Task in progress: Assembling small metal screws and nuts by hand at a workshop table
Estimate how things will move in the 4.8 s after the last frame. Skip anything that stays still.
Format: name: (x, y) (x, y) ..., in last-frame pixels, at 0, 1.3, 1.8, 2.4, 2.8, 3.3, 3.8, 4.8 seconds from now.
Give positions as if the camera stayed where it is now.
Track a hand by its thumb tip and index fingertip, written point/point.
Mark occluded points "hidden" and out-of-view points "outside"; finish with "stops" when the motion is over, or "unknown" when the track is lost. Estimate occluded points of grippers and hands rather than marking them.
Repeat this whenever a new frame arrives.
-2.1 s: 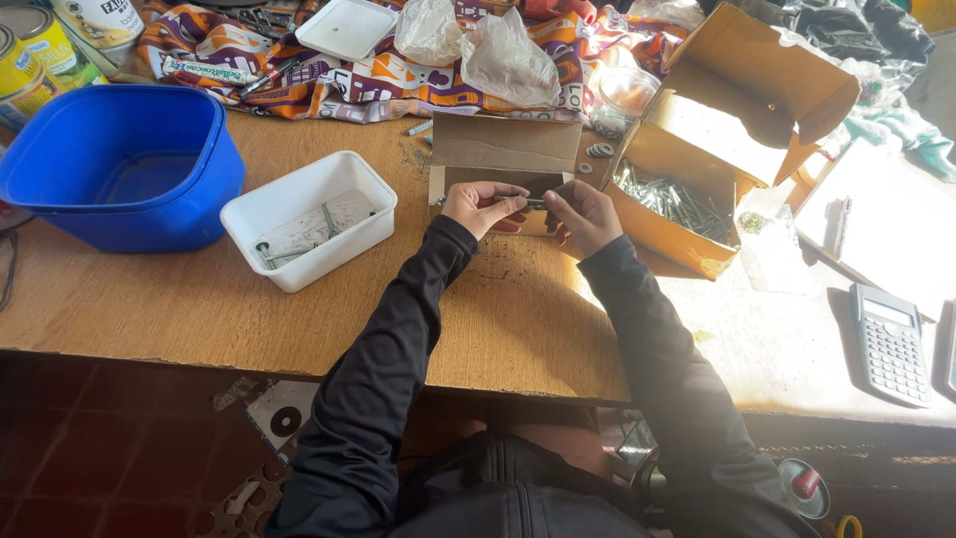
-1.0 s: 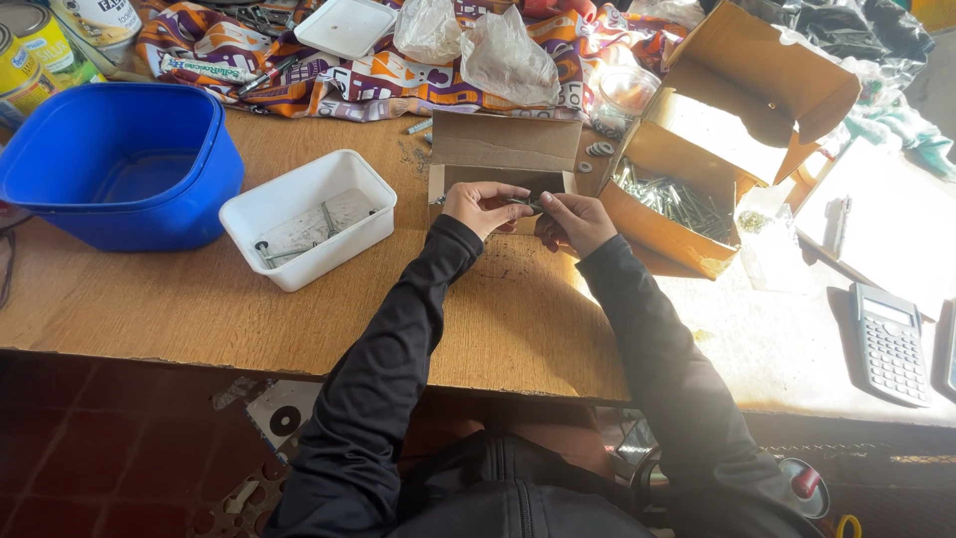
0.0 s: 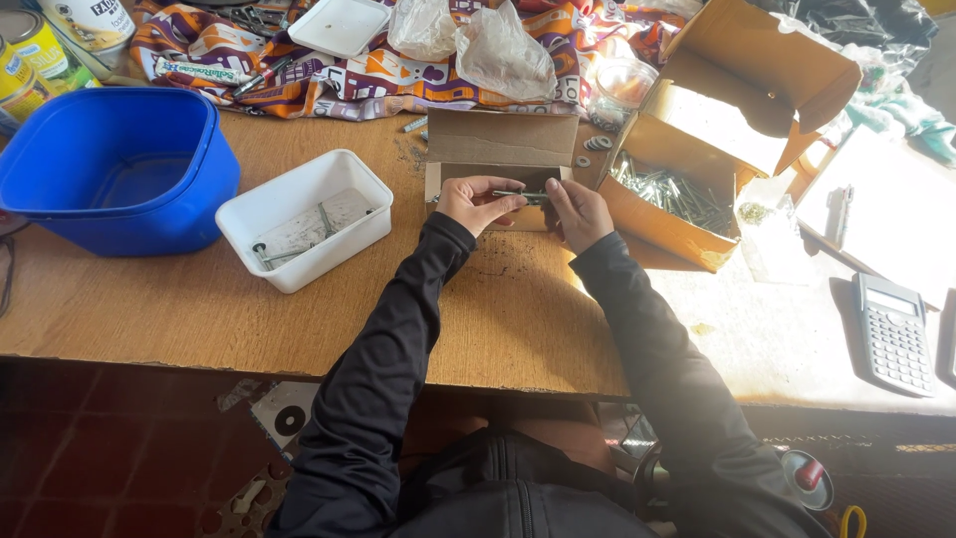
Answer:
right hand: (548, 182)/(540, 199) (547, 183)/(541, 206) (545, 183)/(537, 203) (543, 182)/(541, 222) (544, 183)/(540, 223) (543, 186)/(539, 201) (542, 185)/(537, 214) (544, 180)/(533, 214)

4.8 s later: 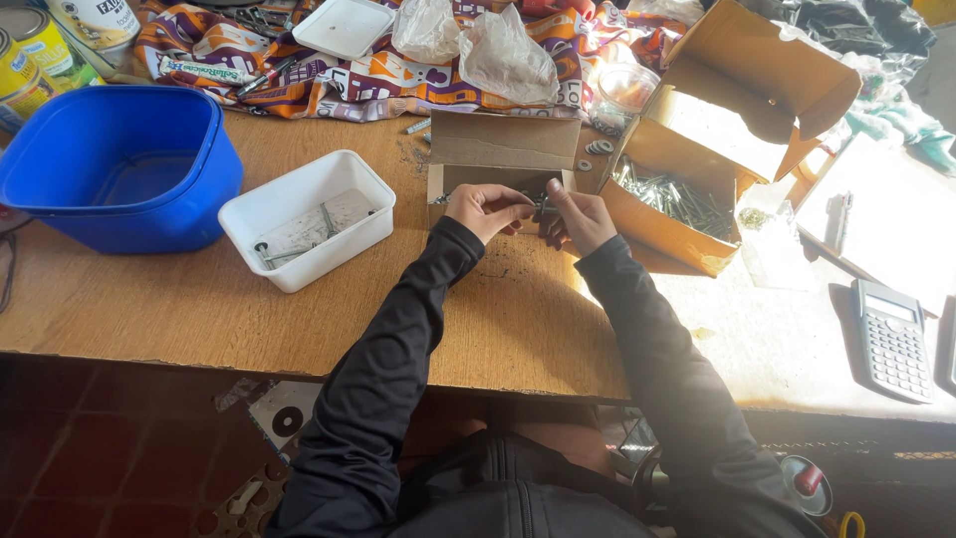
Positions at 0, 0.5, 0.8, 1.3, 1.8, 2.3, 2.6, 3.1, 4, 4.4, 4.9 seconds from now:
left hand: (536, 211)/(532, 201) (525, 190)/(514, 220) (526, 188)/(511, 223) (530, 193)/(515, 224) (524, 186)/(513, 217) (523, 186)/(513, 216) (524, 185)/(513, 215) (522, 184)/(511, 215) stops
right hand: (547, 184)/(536, 218) (529, 205)/(532, 202) (537, 195)/(528, 207) (535, 197)/(525, 218) (533, 204)/(531, 213) (534, 205)/(534, 204) (532, 211)/(534, 205) (536, 201)/(531, 204) (537, 198)/(532, 208) (534, 204)/(537, 198) (536, 199)/(536, 198)

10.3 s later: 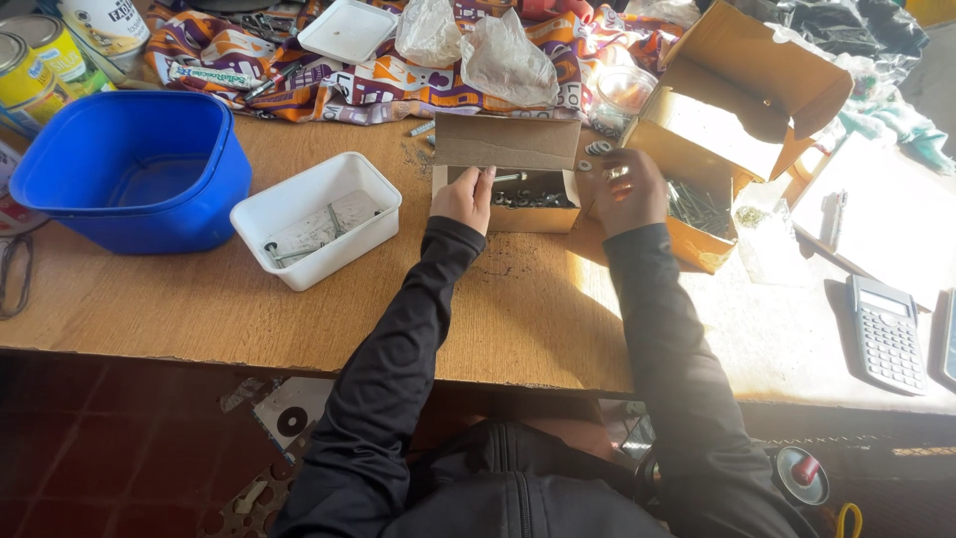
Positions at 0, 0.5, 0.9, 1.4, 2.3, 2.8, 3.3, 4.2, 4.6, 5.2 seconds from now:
long metal screw with washer: (505, 178) (344, 192) (333, 216) (320, 244) stops
long metal screw: hidden hidden hidden hidden (571, 161) (544, 187) stops
small metal washer: hidden hidden hidden hidden (530, 172) (530, 182) (531, 187) (533, 190) (538, 193) (530, 187)
left hand: (490, 170)/(482, 198) (334, 196)/(335, 210) (407, 200)/(392, 199) (487, 193)/(490, 196) (531, 179)/(527, 169) (533, 186)/(526, 177) (531, 191)/(529, 179) (535, 194)/(530, 185) (542, 198)/(536, 186) (533, 189)/(527, 181)
right hand: (594, 176)/(604, 156) (691, 203)/(696, 192) (672, 211)/(671, 205) (657, 211)/(656, 200) (574, 180)/(576, 165) (554, 195)/(547, 185) (554, 195)/(548, 188) (552, 194)/(555, 179) (561, 183)/(557, 181) (570, 176)/(564, 205)

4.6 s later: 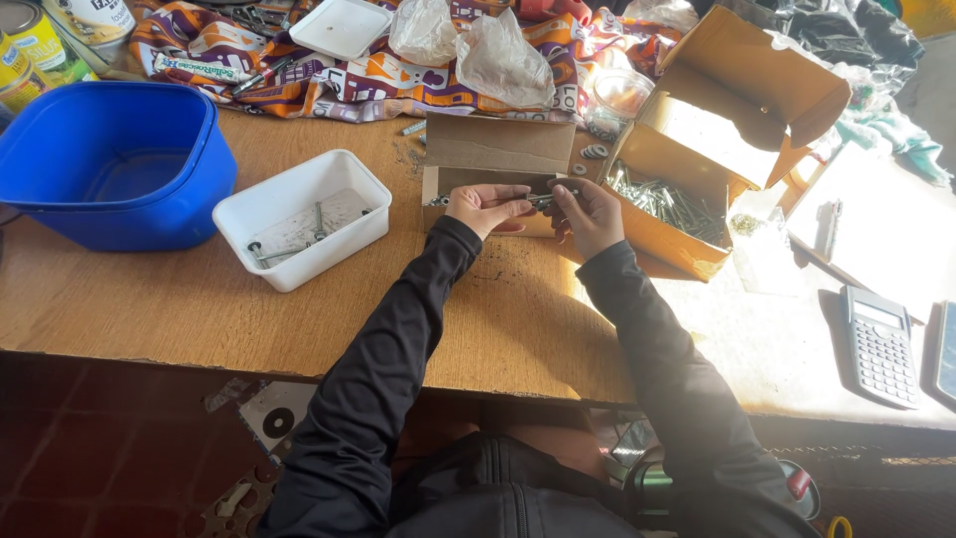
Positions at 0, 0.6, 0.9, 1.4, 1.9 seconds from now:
right hand: (554, 188)/(550, 186) (563, 181)/(556, 210) (555, 189)/(555, 178) (554, 189)/(552, 183) (551, 193)/(551, 194)

